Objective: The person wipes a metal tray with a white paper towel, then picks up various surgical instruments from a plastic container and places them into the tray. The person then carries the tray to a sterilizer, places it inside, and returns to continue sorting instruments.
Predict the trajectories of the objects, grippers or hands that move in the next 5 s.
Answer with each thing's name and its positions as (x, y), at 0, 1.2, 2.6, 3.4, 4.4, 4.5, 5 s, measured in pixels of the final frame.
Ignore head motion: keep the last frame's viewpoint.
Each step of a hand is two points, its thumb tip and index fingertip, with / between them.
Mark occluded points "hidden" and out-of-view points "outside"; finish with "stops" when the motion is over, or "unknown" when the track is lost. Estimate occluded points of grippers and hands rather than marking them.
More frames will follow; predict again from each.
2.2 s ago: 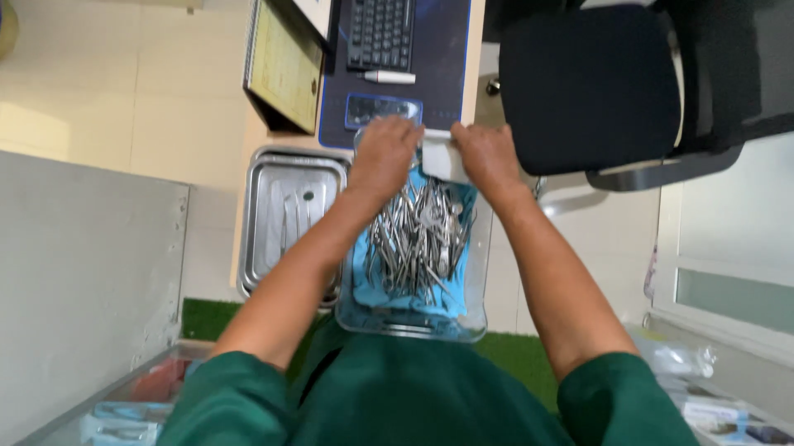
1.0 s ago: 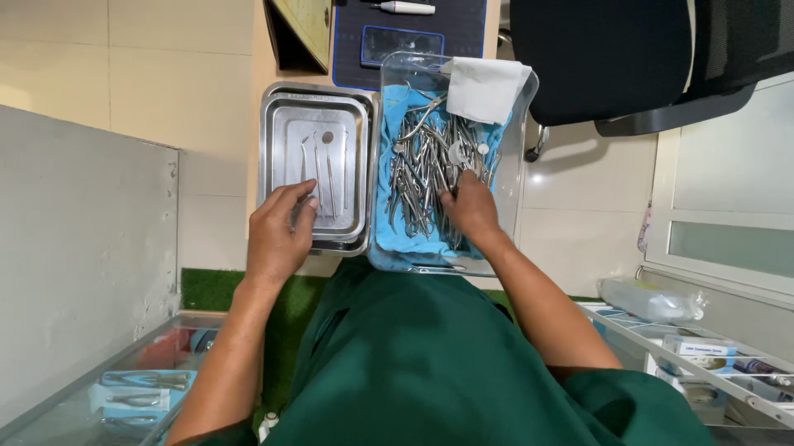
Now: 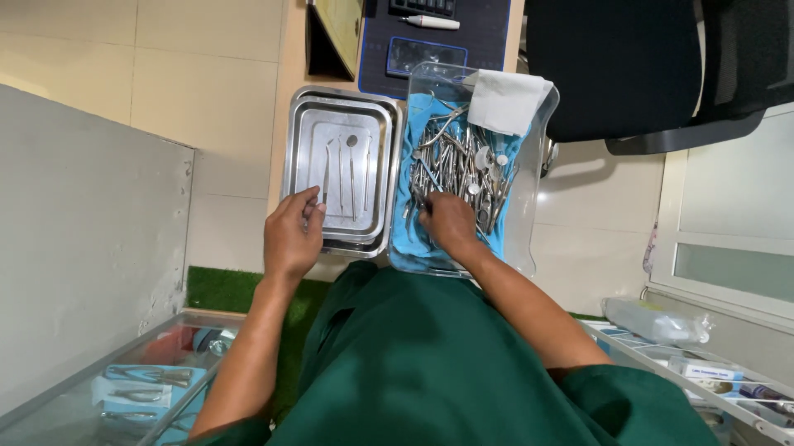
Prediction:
left hand: (321, 205)/(317, 187) (394, 220)/(394, 203) (426, 183)/(400, 177) (417, 184)/(422, 174) (415, 212)/(418, 197) (418, 209)/(411, 194) (326, 184)/(325, 170)
right hand: (422, 213)/(430, 205) (458, 184)/(458, 188) (462, 158)/(456, 166) (463, 168)/(466, 169) (469, 201)/(470, 200) stops

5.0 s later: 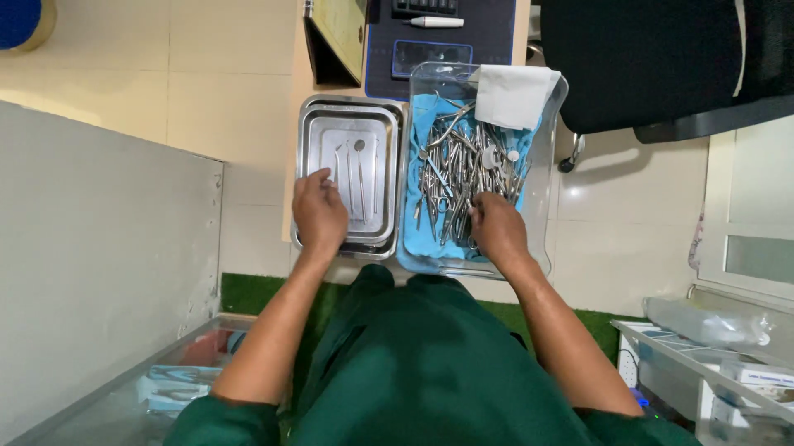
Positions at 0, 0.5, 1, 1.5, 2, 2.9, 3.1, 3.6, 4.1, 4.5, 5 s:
metal dental tweezers: (336, 170) (336, 170) (323, 163) (326, 166) (317, 159) (313, 166) (314, 168) (311, 178) (314, 188) (313, 187) (321, 182)
thin hooked dental probe: (349, 180) (349, 180) (349, 180) (344, 162) (346, 150) (345, 156) (344, 155) (343, 155) (343, 162) (343, 162) (341, 155)
left hand: (333, 187)/(333, 173) (319, 181)/(305, 164) (364, 190)/(360, 169) (371, 199)/(365, 173) (366, 186)/(361, 162) (361, 192)/(354, 169) (361, 195)/(352, 171) (356, 192)/(355, 170) (353, 209)/(353, 190) (346, 206)/(347, 189) (355, 205)/(349, 176)
right hand: (474, 210)/(477, 203) (475, 209)/(482, 204) (453, 215)/(441, 194) (455, 223)/(450, 199) (455, 222)/(452, 196) (454, 219)/(450, 194) (452, 220)/(448, 193) stops

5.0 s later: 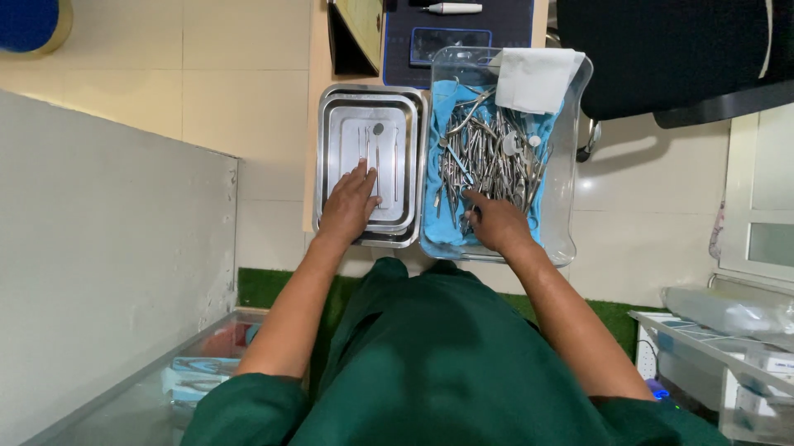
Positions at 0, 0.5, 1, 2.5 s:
thin straight dental instrument: (396, 165) (394, 162) (391, 160) (370, 161)
left hand: (378, 199)/(373, 170) (391, 202)/(394, 173) (396, 206)/(386, 180) (382, 200)/(378, 181)

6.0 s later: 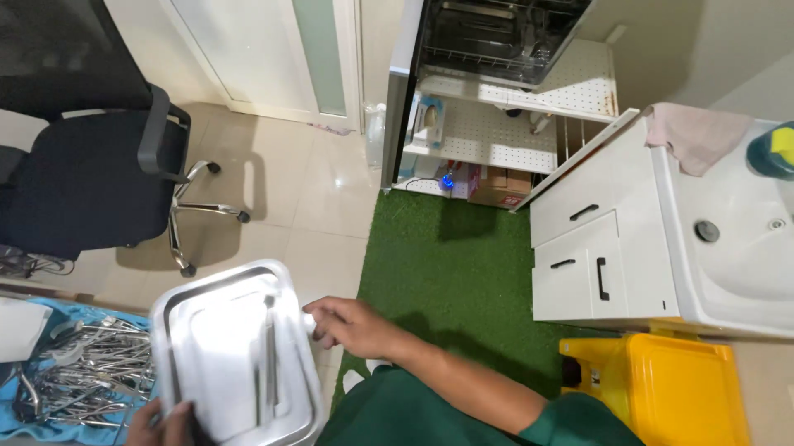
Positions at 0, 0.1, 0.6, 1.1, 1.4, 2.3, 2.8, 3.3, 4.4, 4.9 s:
stainless steel tray: (236, 359) (273, 349) (427, 294) (506, 203) (514, 136) (478, 84) (479, 79) (479, 77) (482, 22) (485, 13)
dental mirror: (269, 352) (305, 340) (447, 289) (519, 202) (521, 133) (485, 80) (485, 75) (486, 73) (484, 15) (487, 4)
metal dental tweezers: (261, 365) (294, 357) (433, 298) (509, 212) (513, 139) (483, 88) (483, 83) (484, 81) hidden hidden
thin hooked dental probe: (266, 359) (300, 348) (441, 294) (514, 207) (517, 136) (484, 84) (485, 79) (485, 77) hidden hidden
thin straight dental instrument: (274, 356) (309, 345) (452, 292) (525, 203) (526, 132) (490, 80) (490, 75) (491, 73) hidden hidden
left hand: (195, 399)/(182, 395) (218, 382)/(206, 376) (371, 297)/(375, 293) (462, 215)/(467, 228) (485, 171)/(482, 168) (466, 111)/(455, 110) (468, 108)/(460, 105) (469, 105)/(460, 103) (480, 50)/(478, 54) (442, 31)/(432, 33)
right hand: (315, 317)/(305, 318) (334, 313)/(328, 318) (471, 271)/(457, 266) (538, 173)/(523, 173) (528, 105)/(519, 106) (483, 39)/(484, 43) (484, 33)/(480, 33) (479, 34)/(479, 43) (521, 48)/(526, 41) (527, 37)/(531, 31)

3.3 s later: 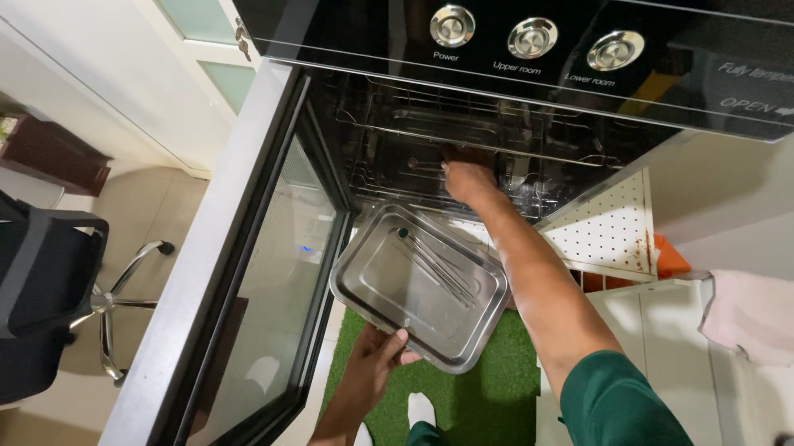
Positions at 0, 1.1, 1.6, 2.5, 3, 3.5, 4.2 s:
stainless steel tray: (419, 287) (442, 184) (442, 185) (460, 185) (454, 194) (453, 194) (448, 186)
dental mirror: (437, 265) (444, 158) (443, 152) (455, 147) (453, 156) (453, 154) (450, 148)
left hand: (403, 332)/(400, 304) (436, 211)/(436, 211) (374, 198)/(364, 197) (376, 184)/(370, 172) (381, 188)/(370, 176) (383, 181)/(370, 168) (376, 178)/(370, 165)
right hand: (444, 167)/(448, 172) (500, 200)/(509, 186) (507, 190)/(515, 177) (518, 181)/(526, 171) (515, 188)/(527, 176) (509, 188)/(523, 182) (508, 180)/(526, 176)

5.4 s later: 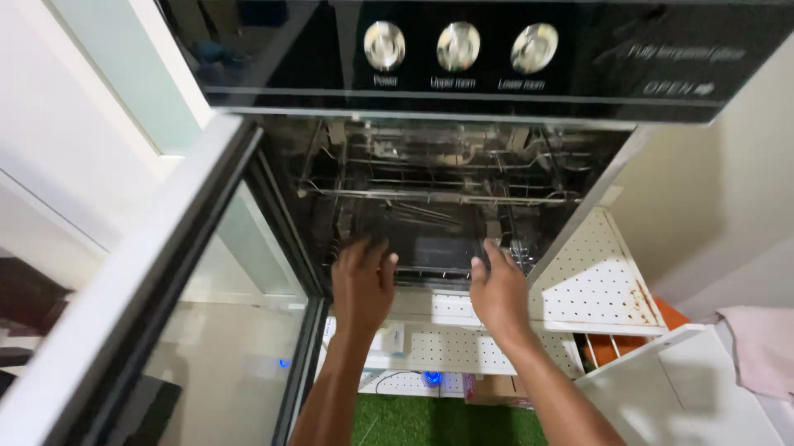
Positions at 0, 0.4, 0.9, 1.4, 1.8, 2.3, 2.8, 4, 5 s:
left hand: (391, 255)/(383, 243) (383, 376)/(372, 349) outside unknown
right hand: (478, 261)/(490, 242) (491, 353)/(502, 316) outside unknown

